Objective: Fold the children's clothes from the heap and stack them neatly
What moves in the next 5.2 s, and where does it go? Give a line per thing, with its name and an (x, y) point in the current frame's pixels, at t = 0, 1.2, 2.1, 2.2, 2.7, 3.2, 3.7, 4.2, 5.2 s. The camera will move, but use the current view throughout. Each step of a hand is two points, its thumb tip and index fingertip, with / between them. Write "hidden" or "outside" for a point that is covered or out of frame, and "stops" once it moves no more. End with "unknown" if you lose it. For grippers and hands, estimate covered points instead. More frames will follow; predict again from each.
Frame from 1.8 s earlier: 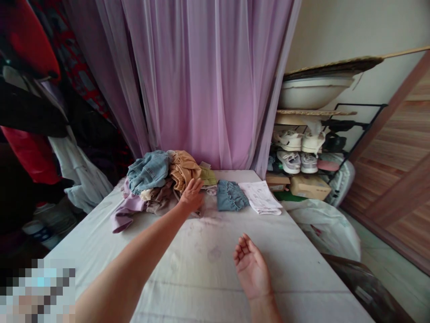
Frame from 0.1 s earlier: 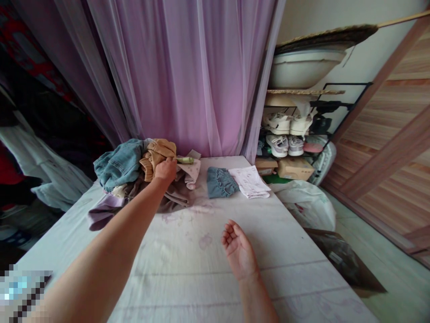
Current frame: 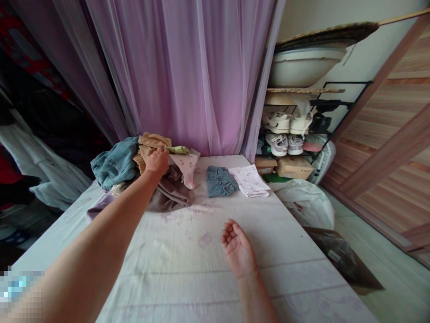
tan pleated skirt: (152, 149) (160, 159) (165, 174) (171, 184) (176, 226) (193, 235) (200, 235) (188, 246) (180, 256)
left hand: (164, 155)/(167, 155) (151, 163)/(147, 163) (170, 197)/(175, 194) (172, 214)/(179, 211) (196, 276)/(202, 276) (151, 263)/(160, 244) (160, 232)/(166, 227) (153, 261)/(154, 258) (142, 261)/(158, 243)
right hand: (234, 225)/(231, 221) (232, 225)/(229, 222) (231, 226)/(229, 221) (231, 226)/(229, 221) (215, 233)/(215, 222) (253, 250)/(261, 236) (174, 292)/(180, 261) (173, 274)/(188, 251) (224, 249)/(212, 236)

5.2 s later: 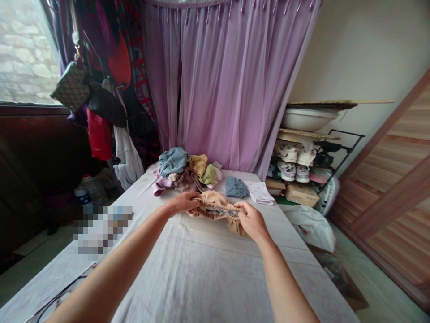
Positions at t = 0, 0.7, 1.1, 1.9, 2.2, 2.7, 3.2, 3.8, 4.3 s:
tan pleated skirt: (216, 208) (214, 208) (215, 201) (211, 238) (211, 238) (213, 240) (213, 233) (211, 229) (206, 229)
left hand: (198, 205)/(203, 202) (199, 189)/(193, 194) (198, 165)/(191, 168) (179, 208)/(175, 208) (176, 203)/(173, 206) (212, 205)/(211, 202) (212, 199)/(210, 198) (170, 208)/(168, 207) (164, 208)/(163, 208)
right hand: (240, 211)/(233, 206) (221, 227)/(221, 214) (255, 186)/(252, 183) (251, 220)/(255, 220) (255, 220)/(255, 224) (258, 220)/(256, 222) (258, 223)/(259, 225) (247, 217)/(246, 211) (218, 229)/(219, 220)

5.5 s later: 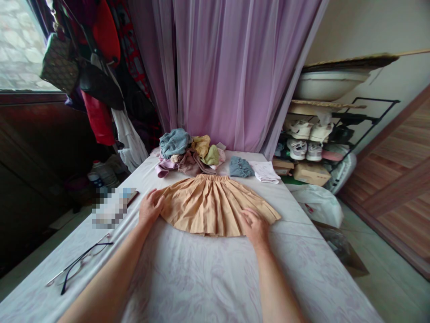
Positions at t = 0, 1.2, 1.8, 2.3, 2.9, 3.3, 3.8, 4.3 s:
tan pleated skirt: (214, 206) (210, 204) (216, 210) (215, 207) (204, 207) (205, 208) (203, 207) (200, 202)
left hand: (163, 197)/(162, 193) (227, 216)/(225, 205) (229, 182)/(230, 179) (228, 182)/(228, 178) (224, 184)/(222, 173) (228, 188)/(232, 182) (231, 200)/(232, 189) (224, 200)/(224, 198)
right hand: (241, 215)/(239, 213) (268, 208)/(270, 211) (269, 206)/(269, 203) (259, 204)/(255, 202) (213, 224)/(209, 218) (212, 222)/(208, 220) (229, 214)/(227, 216) (228, 207)/(229, 214)

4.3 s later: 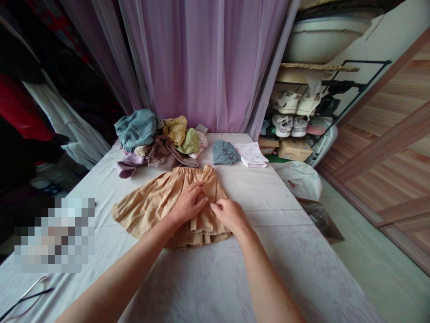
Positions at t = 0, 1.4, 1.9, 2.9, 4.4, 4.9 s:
left hand: (206, 198)/(207, 195) (199, 214)/(200, 212) (201, 222)/(203, 221) (221, 231)/(230, 215) (228, 199)/(222, 185) (225, 189)/(221, 177)
right hand: (211, 205)/(214, 212) (222, 226)/(222, 226) (225, 221)/(223, 223) (240, 225)/(242, 230) (229, 230)/(226, 229) (228, 230)/(226, 230)

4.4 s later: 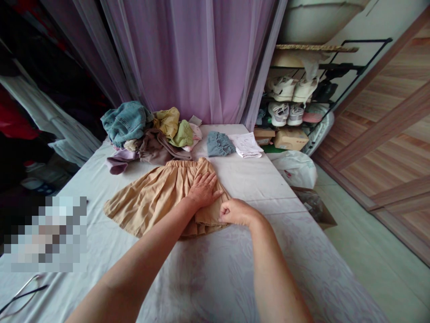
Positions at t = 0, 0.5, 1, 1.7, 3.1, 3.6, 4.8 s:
tan pleated skirt: (173, 196) (174, 197) (171, 198) (172, 196) (175, 197) (174, 198) (182, 202)
left hand: (222, 191)/(217, 177) (220, 181)/(216, 169) (220, 181)/(216, 169) (223, 200)/(222, 185) (230, 219)/(227, 202) (229, 219)/(228, 203) (136, 195)/(136, 186)
right hand: (223, 221)/(221, 221) (223, 222)/(221, 221) (222, 221)/(221, 220) (221, 223)/(222, 224) (237, 211)/(232, 206) (246, 213)/(238, 209) (241, 206)/(233, 199)

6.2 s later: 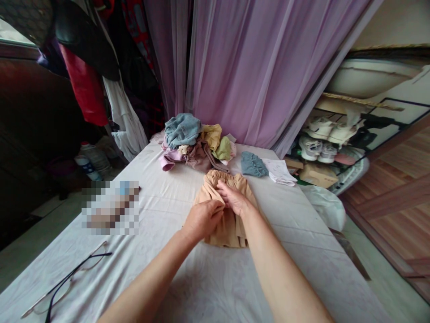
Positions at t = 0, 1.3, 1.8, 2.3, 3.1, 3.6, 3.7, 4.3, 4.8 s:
left hand: (220, 211)/(222, 215) (218, 219)/(224, 214) (214, 212)/(217, 211) (207, 205)/(208, 207) (190, 215)/(194, 196) (199, 225)/(206, 220) (198, 226)/(205, 220) (197, 227)/(203, 223) (189, 221)/(190, 218)
right hand: (217, 182)/(211, 188) (211, 182)/(210, 179) (219, 180)/(220, 183) unknown

